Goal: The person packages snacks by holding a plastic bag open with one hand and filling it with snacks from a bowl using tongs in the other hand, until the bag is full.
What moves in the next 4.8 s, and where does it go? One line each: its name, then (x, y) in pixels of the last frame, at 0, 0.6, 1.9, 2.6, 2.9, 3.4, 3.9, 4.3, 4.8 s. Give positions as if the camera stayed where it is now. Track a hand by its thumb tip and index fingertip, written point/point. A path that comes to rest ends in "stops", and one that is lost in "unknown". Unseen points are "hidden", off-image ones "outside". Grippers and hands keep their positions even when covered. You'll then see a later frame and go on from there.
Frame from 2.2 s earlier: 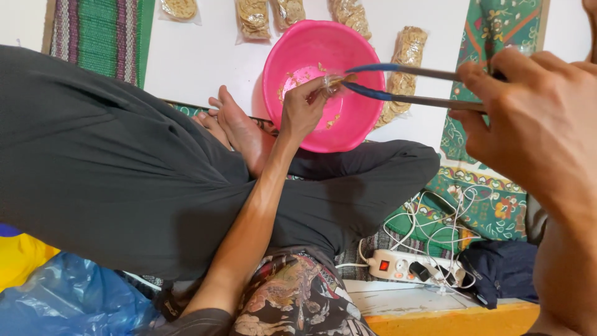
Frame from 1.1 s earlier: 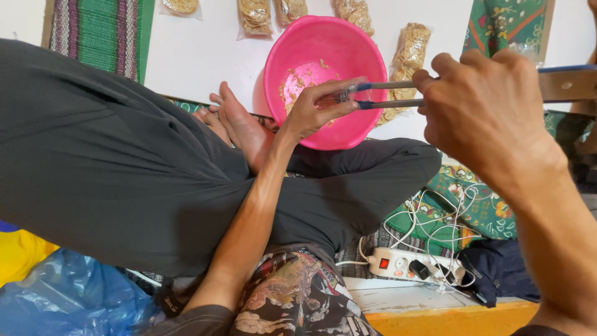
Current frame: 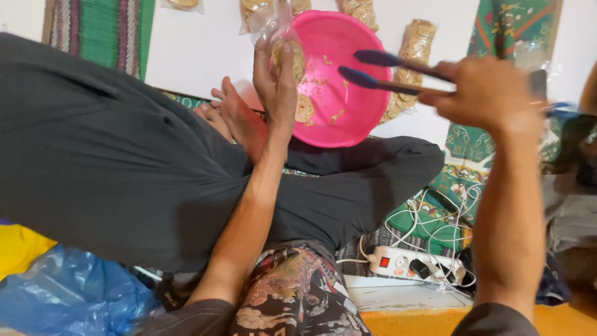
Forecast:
blue-tipped metal tongs: (438, 84) (350, 108) (391, 90) (387, 121) (371, 116) (378, 97) (347, 102) (356, 110) (466, 96)
clear plastic snack bag: (283, 49) (264, 56) (266, 57) (269, 57) (269, 58) (269, 57) (271, 56) (273, 54) (304, 50)
left hand: (283, 47)/(275, 28) (260, 54)/(257, 40) (268, 61)/(273, 47) (271, 61)/(279, 49) (269, 61)/(274, 49) (268, 59)/(274, 48) (269, 55)/(274, 44) (271, 51)/(272, 39) (306, 59)/(296, 37)
right hand: (419, 95)/(433, 74) (340, 111)/(350, 99) (377, 94)/(390, 84) (371, 127)/(385, 123) (355, 127)/(368, 115) (365, 105)/(378, 95) (338, 113)/(343, 88) (348, 119)/(351, 99) (461, 111)/(472, 83)

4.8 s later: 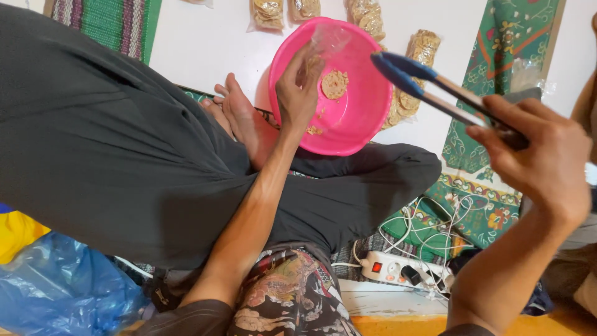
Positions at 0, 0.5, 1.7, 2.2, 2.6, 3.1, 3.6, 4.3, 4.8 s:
blue-tipped metal tongs: (476, 112) (469, 105) (380, 129) (359, 111) (367, 107) (354, 111) (357, 117) (473, 101) (454, 96)
clear plastic snack bag: (319, 54) (338, 75) (283, 57) (278, 59) (277, 59) (274, 60) (276, 60) (324, 57) (331, 71)
left hand: (321, 63)/(312, 40) (346, 79)/(346, 52) (279, 56)/(284, 44) (269, 56)/(274, 44) (268, 56)/(274, 45) (265, 57)/(270, 49) (267, 57)/(273, 48) (321, 63)/(316, 46) (348, 78)/(335, 43)
right hand: (470, 126)/(482, 99) (464, 122)/(474, 90) (369, 144)/(382, 111) (347, 120)/(356, 97) (356, 122)/(370, 91) (346, 122)/(349, 98) (351, 125)/(354, 112) (476, 112)/(479, 96) (445, 109)/(449, 76)

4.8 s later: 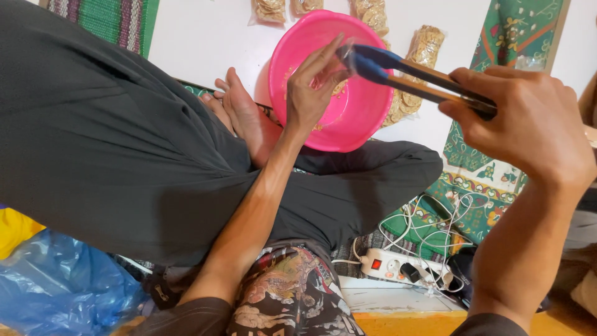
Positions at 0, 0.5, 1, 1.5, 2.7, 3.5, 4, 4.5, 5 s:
blue-tipped metal tongs: (457, 93) (474, 83) (378, 124) (384, 123) (357, 113) (383, 117) (472, 106) (461, 99) (475, 95)
clear plastic snack bag: (332, 67) (311, 51) (293, 56) (286, 56) (286, 58) (289, 57) (329, 66) (338, 72) (317, 56)
left hand: (349, 74)/(336, 38) (311, 56)/(316, 45) (280, 46)/(277, 29) (272, 48)/(268, 32) (270, 48)/(271, 33) (283, 50)/(280, 35) (335, 67)/(336, 51) (355, 80)/(351, 46) (318, 59)/(318, 44)
right hand: (448, 106)/(453, 73) (467, 107)/(477, 77) (370, 134)/(369, 116) (381, 133)/(371, 115) (350, 121)/(352, 101) (390, 127)/(388, 115) (477, 120)/(477, 95) (469, 107)/(465, 90) (480, 105)/(477, 91)

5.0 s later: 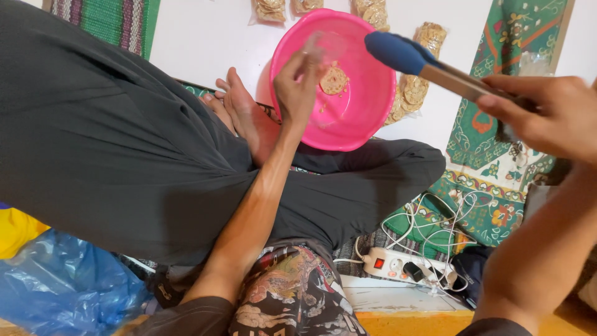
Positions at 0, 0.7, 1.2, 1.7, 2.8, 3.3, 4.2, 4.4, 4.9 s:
blue-tipped metal tongs: (476, 91) (365, 99) (379, 115) (375, 97) (346, 112) (424, 110) (438, 105) (450, 97) (380, 112)
clear plastic snack bag: (315, 54) (288, 56) (286, 56) (287, 56) (288, 57) (308, 54) (330, 64) (313, 53) (299, 55)
left hand: (317, 57)/(317, 42) (276, 48)/(282, 43) (274, 47)/(281, 41) (275, 47)/(276, 37) (276, 48)/(279, 40) (309, 52)/(317, 46) (337, 65)/(334, 41) (314, 55)/(313, 39) (290, 46)/(303, 49)
right hand: (481, 100)/(478, 86) (357, 109)/(362, 87) (372, 123)/(372, 104) (362, 110)/(374, 84) (348, 123)/(354, 119) (430, 124)/(425, 105) (451, 120)/(443, 103) (460, 112)/(450, 98) (375, 116)/(391, 119)

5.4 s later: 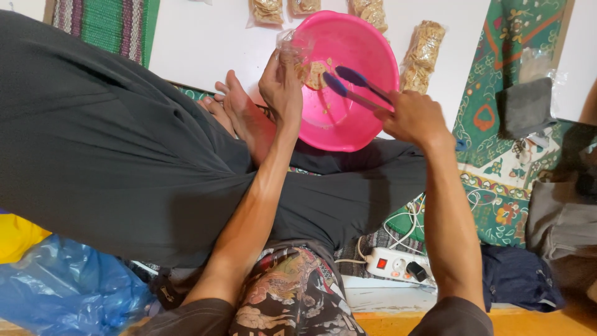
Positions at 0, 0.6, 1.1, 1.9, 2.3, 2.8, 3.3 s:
blue-tipped metal tongs: (387, 106) (381, 86) (375, 82) (372, 86) (369, 94) (374, 99) (384, 105)
clear plastic snack bag: (294, 56) (296, 56) (295, 55) (293, 56) (297, 58) (309, 67) (316, 90)
left hand: (284, 48)/(298, 50) (285, 50)/(296, 48) (284, 51)/(297, 53) (283, 49)/(297, 53) (285, 50)/(295, 49) (319, 56)/(318, 52) (320, 100)/(335, 79)
right hand: (378, 111)/(390, 101) (351, 87)/(387, 91) (365, 87)/(369, 84) (366, 91)/(378, 86) (364, 103)/(370, 99) (353, 111)/(384, 88) (399, 98)/(424, 50)

